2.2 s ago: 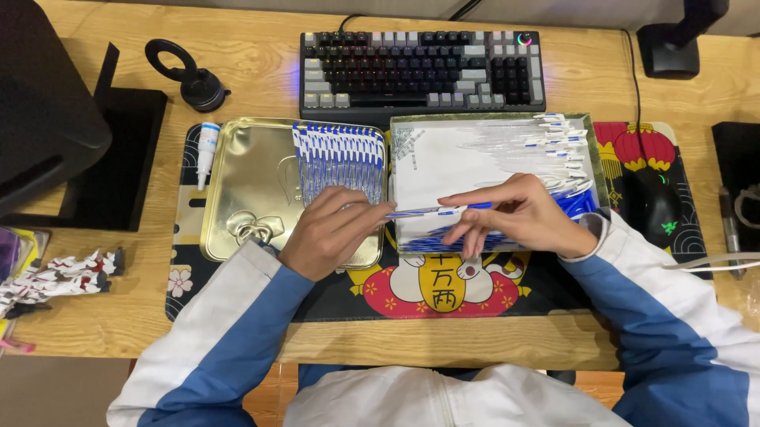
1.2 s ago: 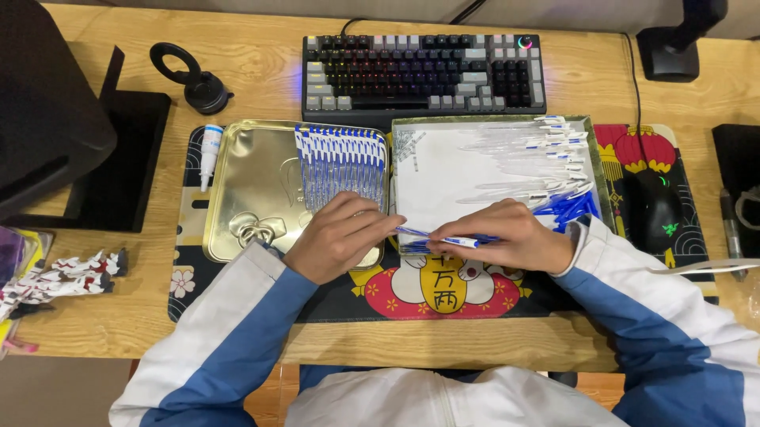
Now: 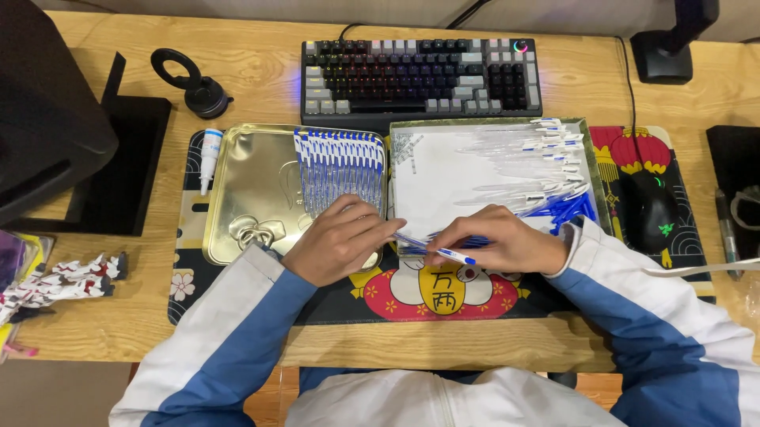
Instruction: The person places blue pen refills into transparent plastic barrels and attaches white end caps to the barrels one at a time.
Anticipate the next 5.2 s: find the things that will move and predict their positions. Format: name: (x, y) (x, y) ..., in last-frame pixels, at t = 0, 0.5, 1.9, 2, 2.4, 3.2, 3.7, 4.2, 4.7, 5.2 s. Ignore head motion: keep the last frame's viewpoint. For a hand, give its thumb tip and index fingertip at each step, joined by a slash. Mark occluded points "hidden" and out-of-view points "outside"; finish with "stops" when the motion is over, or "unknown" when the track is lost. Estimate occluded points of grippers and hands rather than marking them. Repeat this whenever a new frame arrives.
clear pen with white clip and blue end: (430, 248) (399, 207) (293, 163) stops
left hand: (390, 236)/(403, 223) (389, 230)/(399, 205) (306, 181)/(293, 157) (310, 177)/(293, 150) (311, 171)/(294, 148) (312, 166)/(295, 147) (309, 164)/(293, 142) (306, 164)/(295, 140) (309, 166)/(302, 145) (311, 166)/(304, 148)
right hand: (443, 256)/(428, 251) (444, 222)/(425, 179) (510, 173)/(507, 163) (515, 170)/(514, 158) (522, 170)/(526, 157) (524, 167)/(529, 156) (519, 152)/(525, 136) (521, 150)/(523, 136) (524, 146)/(527, 143) (521, 154)/(526, 146)

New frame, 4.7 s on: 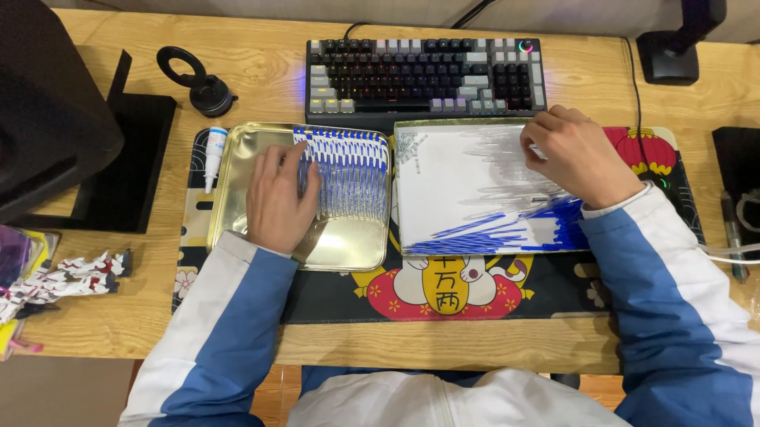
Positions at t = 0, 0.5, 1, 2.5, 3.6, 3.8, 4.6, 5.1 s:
clear pen barrel with white clip: hidden hidden (496, 148) (416, 196) (415, 190) (415, 189) (413, 189) (407, 182)
left hand: (312, 165)/(305, 144) (314, 165)/(307, 147) (318, 166)/(322, 149) (372, 204)/(381, 192) (370, 202)/(380, 190) stops
right hand: (527, 146)/(531, 144) (524, 155)/(529, 147) (515, 158)/(518, 152) (421, 207)/(429, 198) (450, 192)/(447, 176) (448, 189)/(449, 177) (450, 180)/(439, 175) (458, 172)/(450, 166)

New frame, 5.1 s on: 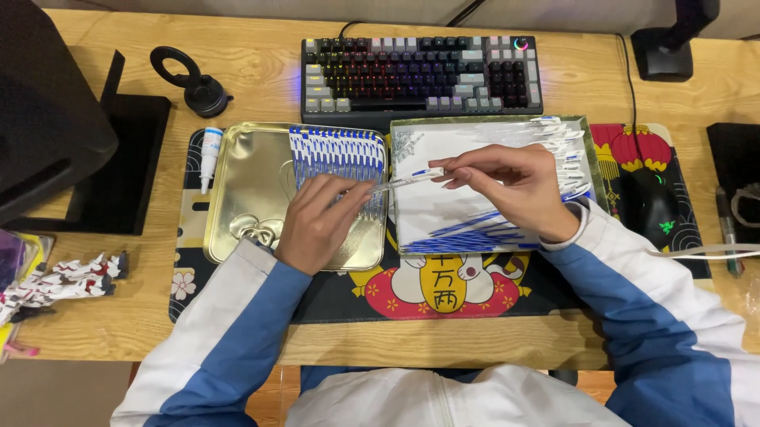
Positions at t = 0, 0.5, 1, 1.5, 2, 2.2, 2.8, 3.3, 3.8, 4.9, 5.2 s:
blue pen refill: hidden hidden hidden hidden hidden (461, 225) (520, 156) (500, 166) (400, 188) stops
right hand: (454, 171)/(446, 164) (450, 171)/(439, 161) (450, 174)/(439, 165) (445, 220)/(434, 212) (449, 240)/(453, 238) (458, 230)/(449, 224) (510, 158)/(502, 166) (486, 169)/(479, 178) (533, 225)/(520, 209) (561, 233)/(558, 235) (562, 233)/(560, 236)

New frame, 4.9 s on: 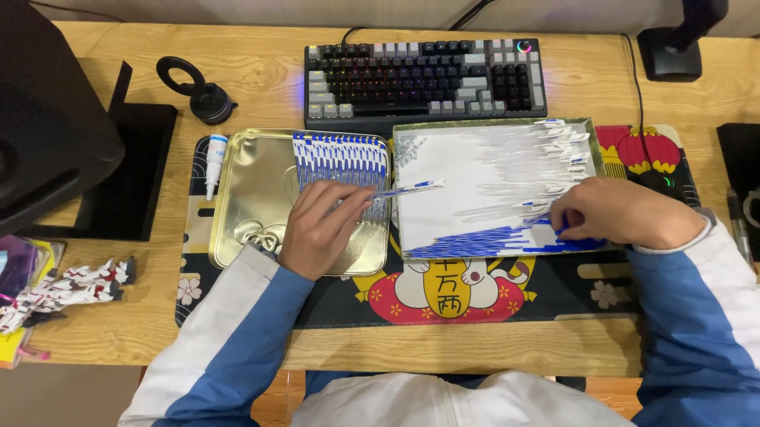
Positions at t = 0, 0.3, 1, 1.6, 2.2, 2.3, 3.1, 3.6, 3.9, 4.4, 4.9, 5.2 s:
clear pen barrel with white clip: (405, 190) (404, 189) (404, 190) (408, 189) (414, 190) (412, 194) (414, 198) (418, 193) (416, 199) (415, 214) (418, 219) (394, 186)
blue pen refill: (400, 191) (399, 191) (399, 191) (401, 191) (403, 192) (402, 195) (404, 199) (406, 196) (406, 201) (404, 214) (410, 218) (386, 187)
blue pen end cap: hidden hidden (579, 217) (489, 185) (484, 185) (485, 187) (482, 191) (479, 176) (471, 186) (455, 183) (442, 181) (434, 180)
left hand: (367, 204)/(372, 188) (366, 204)/(372, 187) (366, 204)/(372, 189) (369, 204)/(376, 193) (368, 204)/(377, 193) (369, 205)/(375, 194) (371, 207)/(379, 196) (375, 210)/(382, 198) (375, 211)/(381, 202) (376, 216)/(384, 207) (380, 217)/(389, 208) (350, 195)/(358, 185)
right hand: (565, 236)/(563, 238) (566, 236)/(565, 239) (566, 236)/(559, 226) (474, 193)/(464, 173) (466, 192)/(453, 187) (467, 193)/(452, 185) (459, 200)/(448, 193) (477, 175)/(456, 183) (459, 197)/(438, 186) (453, 225)/(426, 216) (441, 231)/(427, 216) (444, 203)/(430, 169)

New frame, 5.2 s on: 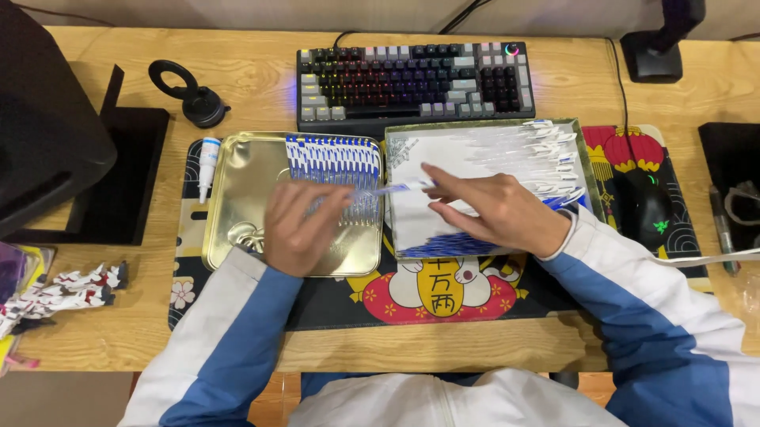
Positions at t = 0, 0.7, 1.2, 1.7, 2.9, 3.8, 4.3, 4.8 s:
clear pen barrel with white clip: (386, 190) (275, 189) (293, 176) stops
clear pen barrel with white clip: hidden hidden hidden hidden hidden (429, 186) (403, 174) (409, 171)
left hand: (343, 200)/(350, 190) (270, 216)/(268, 198) (287, 184)/(287, 180) (290, 181)/(291, 169) (271, 166)/(279, 147) (387, 204)/(395, 192) (368, 195)/(375, 182) (369, 196)/(377, 181)
right hand: (434, 206)/(420, 173) (457, 205)/(446, 193) (472, 194)/(471, 189) (469, 188)/(470, 188) (509, 146)/(508, 128) (454, 146)/(438, 148) (420, 200)/(406, 181) (424, 191)/(411, 182)

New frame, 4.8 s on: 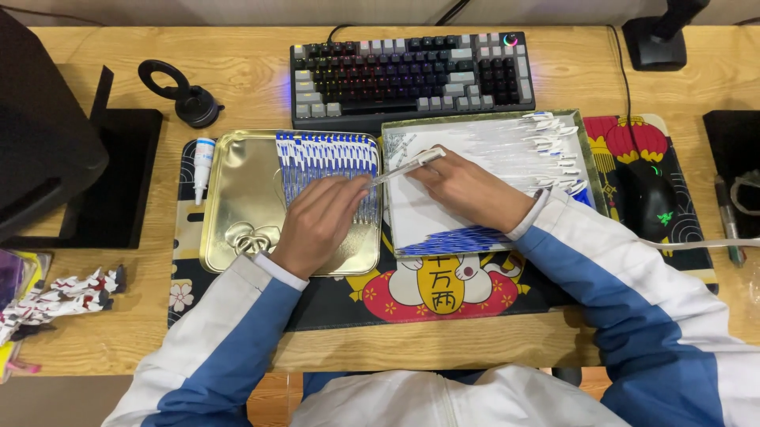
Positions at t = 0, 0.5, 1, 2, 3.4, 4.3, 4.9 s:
clear pen barrel with white clip: (405, 167) (406, 168) (401, 157) (395, 165) (380, 165) (388, 178) (389, 178)
blue pen refill: hidden hidden hidden hidden (512, 166) (490, 155) (494, 148)
right hand: (422, 186)/(409, 177) (432, 186)/(431, 181) (447, 144)/(438, 139) (448, 231)/(434, 226) (484, 172)/(473, 172) (476, 161)/(451, 165) (483, 153)/(458, 158)

